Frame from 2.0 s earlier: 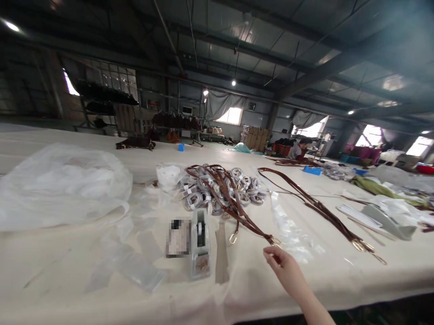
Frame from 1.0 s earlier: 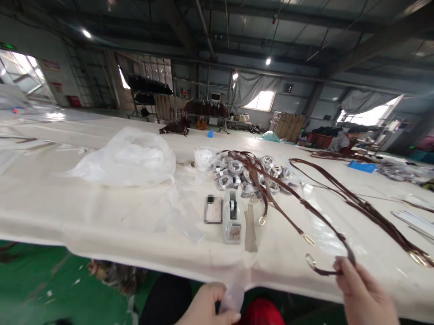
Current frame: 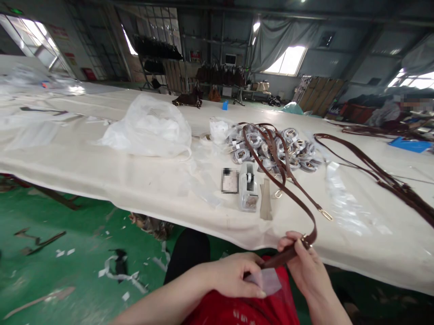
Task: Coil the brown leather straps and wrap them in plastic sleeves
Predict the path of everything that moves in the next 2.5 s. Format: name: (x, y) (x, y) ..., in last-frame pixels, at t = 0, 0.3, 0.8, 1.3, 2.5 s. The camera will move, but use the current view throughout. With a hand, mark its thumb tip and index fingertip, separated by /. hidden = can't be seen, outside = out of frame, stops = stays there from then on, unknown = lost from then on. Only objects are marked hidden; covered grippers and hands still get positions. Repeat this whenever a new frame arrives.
brown leather strap: (292, 195) (307, 199) (299, 203) (300, 204) (287, 202)
clear plastic sleeve: (267, 282) (274, 296) (272, 294) (277, 303) (278, 313)
left hand: (269, 305)/(260, 300) (270, 313)/(261, 308) (271, 312)/(258, 308) (272, 317)/(258, 310) outside/(261, 321)
right hand: (296, 241)/(288, 237) (299, 258)/(300, 252) (284, 266)/(290, 269) (287, 277)/(294, 273) (267, 296)/(274, 296)

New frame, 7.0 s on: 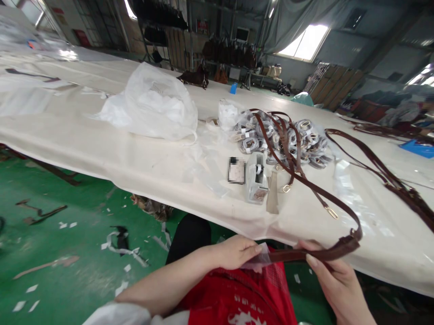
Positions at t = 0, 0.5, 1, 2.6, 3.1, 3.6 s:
brown leather strap: (336, 201) (301, 200) (303, 201) (292, 194) (297, 194) (287, 195)
left hand: (264, 246)/(262, 275) (266, 246)/(265, 274) (273, 270)/(261, 277) (270, 264)/(264, 276) (269, 263)/(265, 277) (267, 259)/(261, 271)
right hand: (304, 259)/(300, 246) (279, 261)/(273, 247) unknown

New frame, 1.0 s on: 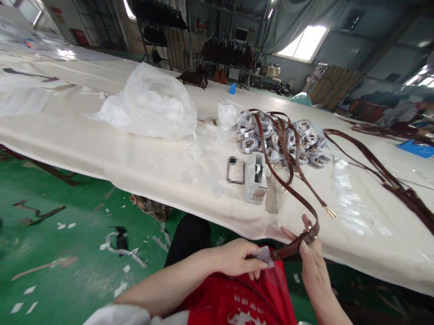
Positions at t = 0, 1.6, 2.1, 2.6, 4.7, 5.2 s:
brown leather strap: (302, 200) (290, 193) (296, 193) (286, 194) (357, 213) (432, 263)
clear plastic sleeve: (262, 258) (261, 256) (257, 263) (254, 258) hidden (286, 282)
left hand: (272, 269)/(260, 276) (269, 263)/(263, 275) (268, 262)/(264, 276) (266, 258)/(261, 270) (276, 252)/(263, 265) (297, 271)/(292, 290)

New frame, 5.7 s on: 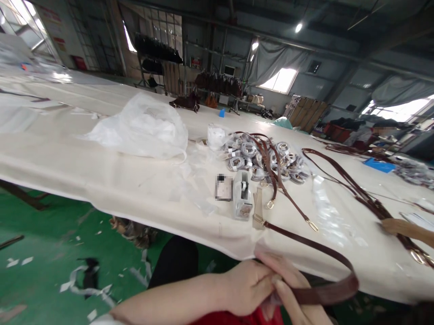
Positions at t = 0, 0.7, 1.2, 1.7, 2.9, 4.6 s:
brown leather strap: (347, 287) (301, 246) (367, 198) (326, 247) (246, 288) (220, 279)
clear plastic sleeve: (271, 302) (261, 270) (283, 251) (324, 250) (247, 286) (220, 279)
left hand: (278, 275)/(269, 312) (268, 244)/(267, 280) (360, 189)/(349, 224) outside/(405, 208) (226, 275)/(236, 274) (213, 247)/(218, 246)

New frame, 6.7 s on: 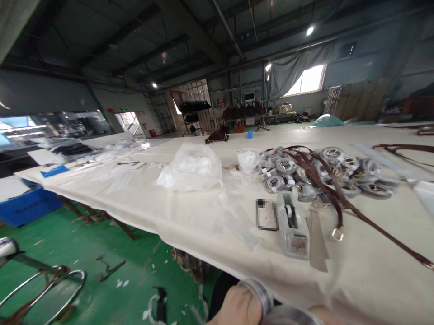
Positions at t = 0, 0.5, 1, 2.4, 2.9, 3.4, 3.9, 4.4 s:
brown leather strap: (259, 292) (270, 302) (259, 283) (260, 278) outside outside outside outside
clear plastic sleeve: (259, 292) (270, 298) (262, 287) (264, 283) outside outside outside outside
left hand: outside/(269, 305) (258, 269)/(283, 320) outside/(270, 286) (277, 319)/(266, 264) outside (275, 318)/outside (281, 313)/outside (274, 286)/outside

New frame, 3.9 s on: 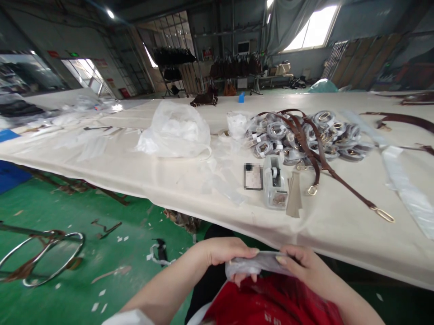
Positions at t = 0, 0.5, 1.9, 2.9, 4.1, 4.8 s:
brown leather strap: (245, 265) (265, 259) (273, 300) (265, 280) (263, 290) (263, 292)
clear plastic sleeve: (248, 265) (262, 257) (275, 298) (267, 275) (265, 290) (264, 295)
left hand: (259, 248)/(256, 283) (254, 231)/(272, 254) (275, 274)/(284, 266) (261, 263)/(265, 274) (263, 266)/(267, 273) (262, 266)/(267, 270)
right hand: (276, 258)/(286, 272) (274, 255)/(270, 269) (276, 302)/(276, 292) (268, 281)/(266, 276) (293, 214)/(288, 211) (292, 210)/(290, 211)

